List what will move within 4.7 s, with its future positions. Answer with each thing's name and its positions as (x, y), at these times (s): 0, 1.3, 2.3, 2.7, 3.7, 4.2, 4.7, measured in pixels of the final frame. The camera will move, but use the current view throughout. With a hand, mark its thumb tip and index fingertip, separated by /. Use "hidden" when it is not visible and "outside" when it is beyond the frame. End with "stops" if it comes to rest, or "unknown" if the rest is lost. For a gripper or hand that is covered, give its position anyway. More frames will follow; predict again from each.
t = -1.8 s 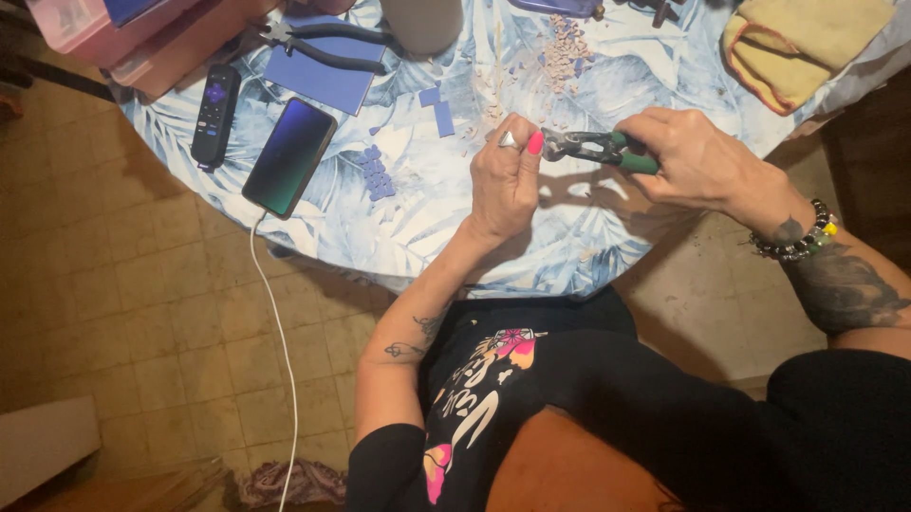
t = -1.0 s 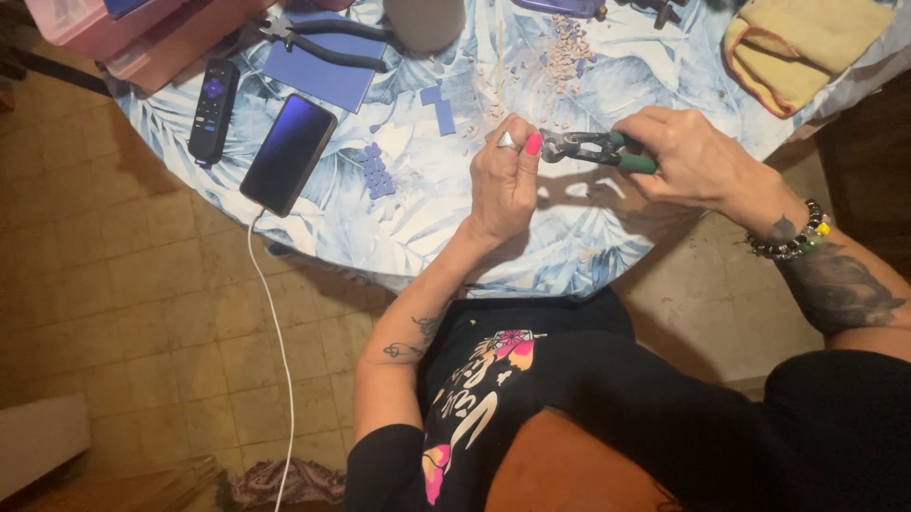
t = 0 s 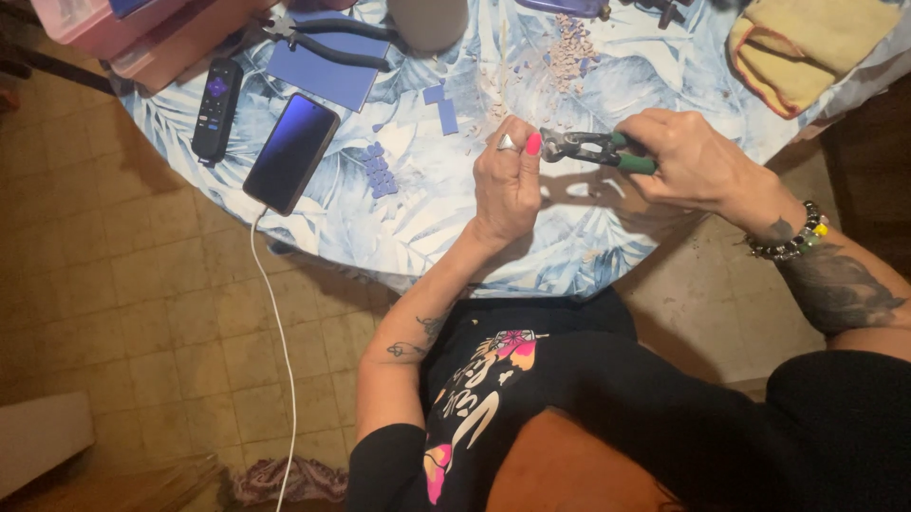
green-handled tile nippers: (598, 148) (601, 146) (594, 157) (594, 165) (615, 138) (649, 93) (614, 68)
tiny blue tile piece: (542, 144) (546, 145) (540, 141) (544, 145) hidden hidden (412, 175)
left hand: (528, 137)/(534, 160) (537, 137)/(533, 157) (529, 139)/(534, 161) (534, 142)/(536, 161) (526, 138)/(532, 162) (483, 126)/(487, 158) (398, 163)/(415, 186)
right hand: (631, 162)/(626, 146) (643, 159)/(621, 136) (609, 189)/(608, 159) (603, 190)/(607, 162) (618, 170)/(633, 138) (622, 123)/(682, 67) (428, 182)/(416, 172)

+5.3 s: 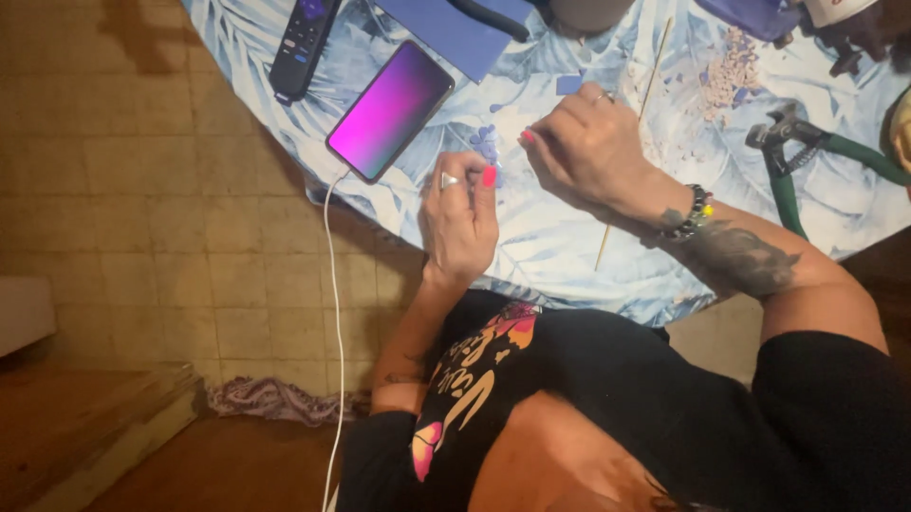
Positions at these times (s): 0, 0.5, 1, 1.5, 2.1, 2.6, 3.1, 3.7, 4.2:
tiny blue tile piece: (521, 141) (530, 134) (520, 137) (475, 132) (476, 117) (475, 123) stops
left hand: (483, 168)/(483, 174) (471, 178)/(462, 176) (466, 178)/(460, 176) (450, 170)/(441, 152) (442, 160)/(447, 131) (464, 146)/(452, 128) (466, 149)/(456, 127) (444, 162)/(454, 123) (446, 164)/(456, 125)
right hand: (524, 132)/(545, 135) (549, 134)/(538, 127) (527, 141)/(520, 130) (476, 128)/(476, 115) (502, 106)/(475, 106) (501, 105)/(473, 115) (493, 113)/(473, 115) stops

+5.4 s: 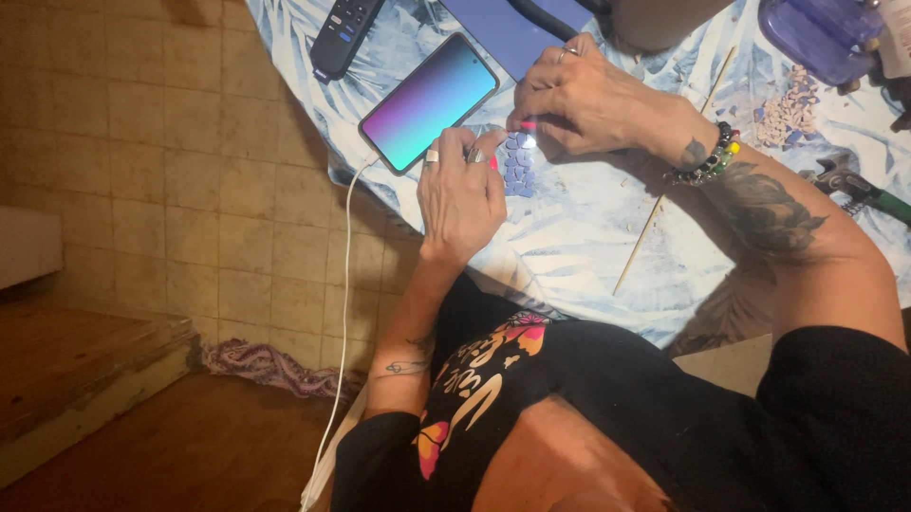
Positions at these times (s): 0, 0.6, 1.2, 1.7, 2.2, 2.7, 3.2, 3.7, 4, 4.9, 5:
thin wooden skewer: (663, 195) (663, 195) (663, 195) (663, 195) (663, 195) (663, 195) (663, 195) (663, 195) (663, 195) (746, 235) (747, 235)
left hand: (483, 165)/(498, 129) (482, 166)/(500, 132) (482, 165)/(500, 128) (480, 157)/(490, 128) (479, 160)/(491, 140) (482, 168)/(489, 142) (481, 172)/(488, 143) (485, 171)/(489, 146) (480, 170)/(492, 143) (686, 157)/(635, 124) (659, 158)/(630, 126)
right hand: (539, 125)/(513, 127) (538, 125)/(513, 129) (536, 128)/(521, 122) (593, 144)/(574, 130) (641, 184)/(628, 167) (543, 122)/(513, 123) (539, 128)/(506, 129) (543, 129)/(509, 129) (554, 119)/(520, 120) (680, 254)/(699, 268) (683, 261)/(696, 278)

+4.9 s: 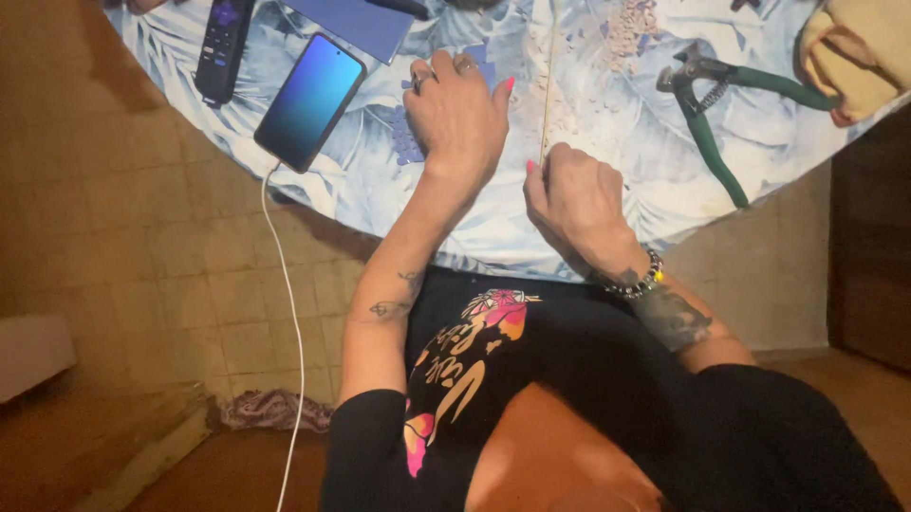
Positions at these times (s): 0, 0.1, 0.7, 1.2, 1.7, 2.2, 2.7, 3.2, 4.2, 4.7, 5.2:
green-handled tile nippers: (710, 92) (710, 92) (710, 92) (710, 92) (710, 92) (710, 92) (710, 92) (710, 92) (710, 92) (680, 91) (702, 68)
thin wooden skewer: (547, 119) (548, 119) (565, 231) (622, 150) (550, 167) (576, 115) (562, 100) (600, 110) (408, 33) (474, 58) (474, 58)
rectangular blue tile piece: (487, 74) (487, 74) (415, 39) (421, 103) (408, 112) (414, 124) (417, 118) (447, 120) (500, 155) (537, 167) (535, 158)
left hand: (508, 82)/(456, 68) (493, 92)/(457, 73) (430, 45)/(400, 48) (432, 117)/(403, 121) (422, 121)/(387, 121) (423, 131)/(389, 127) (422, 123)/(406, 104) (450, 129)/(444, 111) (501, 178)/(494, 140) (540, 184)/(544, 162) (525, 168)/(524, 155)
right hand: (533, 166)/(557, 173) (540, 171)/(561, 184) (623, 267)/(607, 250) (647, 193)/(654, 193) (588, 220)/(575, 211) (615, 171)/(604, 161) (603, 154)/(594, 145) (635, 169)/(631, 156) (503, 44)/(473, 15) (670, 128)/(698, 133) (749, 126)/(746, 137)

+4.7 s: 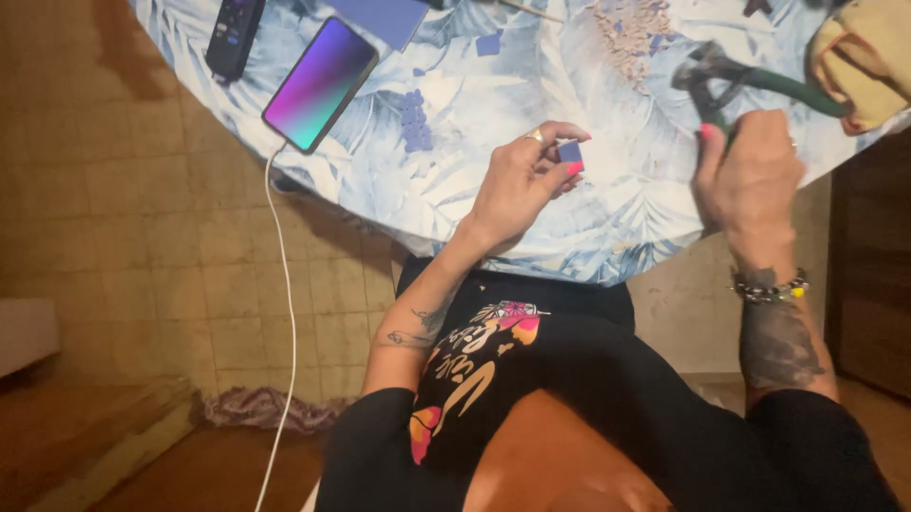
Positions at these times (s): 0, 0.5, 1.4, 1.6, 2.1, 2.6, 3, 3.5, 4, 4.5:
green-handled tile nippers: (726, 90) (754, 66) (677, 75) (680, 72) (689, 80) (649, 110) (628, 122) (629, 124) (631, 122) (634, 118)
rectangular blue tile piece: (569, 154) (566, 149) (560, 141) (561, 142) (561, 143) (565, 133) (560, 135) (559, 136) (561, 135) (558, 127)
left hand: (577, 165)/(584, 142) (564, 145)/(563, 133) (554, 146)/(558, 130) (555, 147)/(558, 130) (555, 146)/(559, 130) (556, 131)/(561, 118) (557, 131)/(564, 122) (556, 133)/(563, 124) (558, 134)/(560, 116) (570, 143)/(576, 98)
right hand: (715, 125)/(745, 131) (809, 121)/(802, 135) (649, 128)/(647, 122) (652, 128)/(646, 121) (658, 132)/(647, 118) (669, 139)/(664, 128) (682, 145)/(657, 118) (675, 149)/(658, 118) (679, 149)/(678, 135) (686, 145)/(682, 133)

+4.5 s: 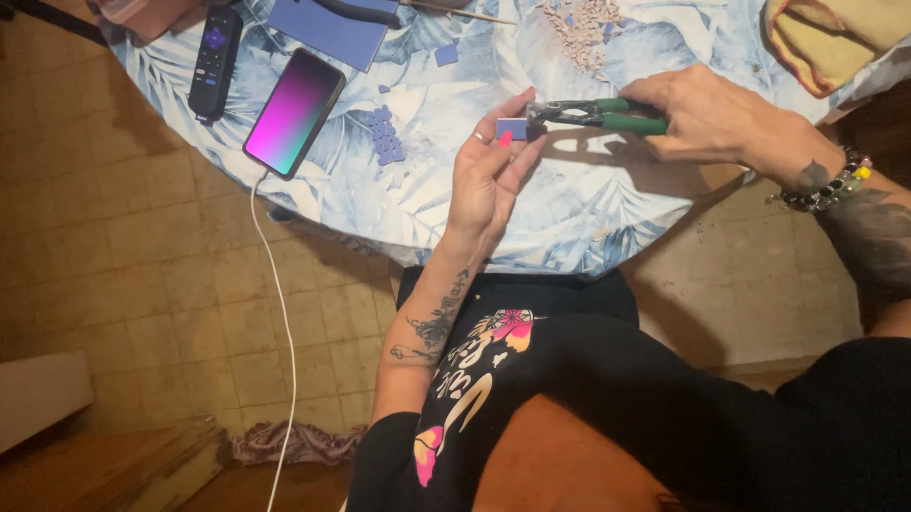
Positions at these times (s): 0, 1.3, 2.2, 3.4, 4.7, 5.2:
green-handled tile nippers: (592, 114) (604, 38) (612, 14) (603, 31) stops
rectangular blue tile piece: (511, 129) hidden (531, 4) (540, 20) stops
left hand: (523, 143)/(524, 100) (517, 101)/(528, 52) outside/(520, 43) (532, 13)/(526, 46) stops
right hand: (642, 132)/(638, 122) (577, 82)/(601, 24) (627, 43)/(626, 28) (634, 48)/(631, 32) (630, 47)/(629, 21) (638, 49)/(633, 29)

